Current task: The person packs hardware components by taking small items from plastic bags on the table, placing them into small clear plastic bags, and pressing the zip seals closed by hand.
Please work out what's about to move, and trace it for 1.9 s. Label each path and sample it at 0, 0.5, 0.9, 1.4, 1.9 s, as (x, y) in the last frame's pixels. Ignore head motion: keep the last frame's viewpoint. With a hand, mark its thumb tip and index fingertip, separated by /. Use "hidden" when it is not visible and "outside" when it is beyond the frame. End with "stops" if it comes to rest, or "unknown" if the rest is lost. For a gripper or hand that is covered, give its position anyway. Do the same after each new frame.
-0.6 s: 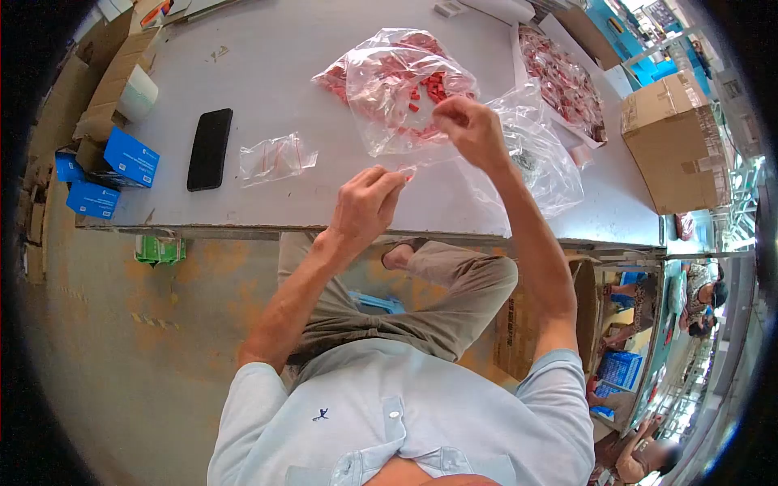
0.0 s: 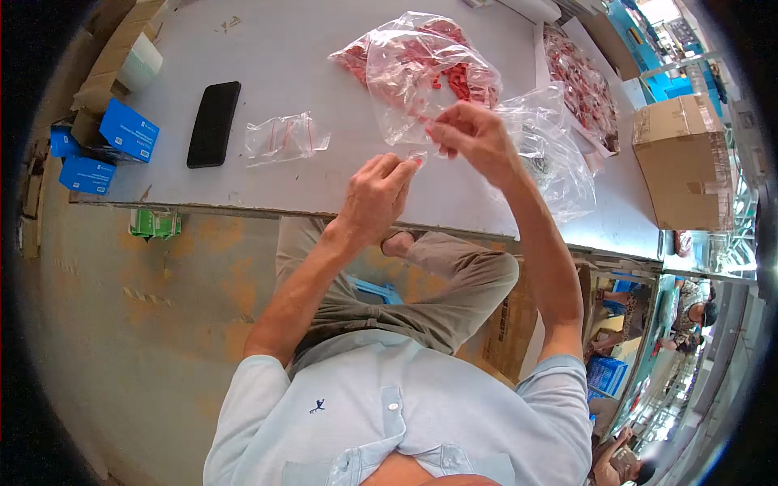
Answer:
small clear zip bag: (413, 164) (421, 173) (434, 187) (446, 192) (457, 196)
small red plastic pieces: (429, 126) (443, 143) (432, 197) (441, 202) (452, 204)
left hand: (408, 176)/(416, 164) (413, 180)/(419, 173) (426, 178)/(429, 160) (448, 180)/(448, 175) (452, 181)/(453, 178)
right hand: (434, 128)/(437, 129) (449, 148)/(448, 140) (451, 170)/(447, 167) (463, 184)/(458, 180) (483, 191)/(478, 186)

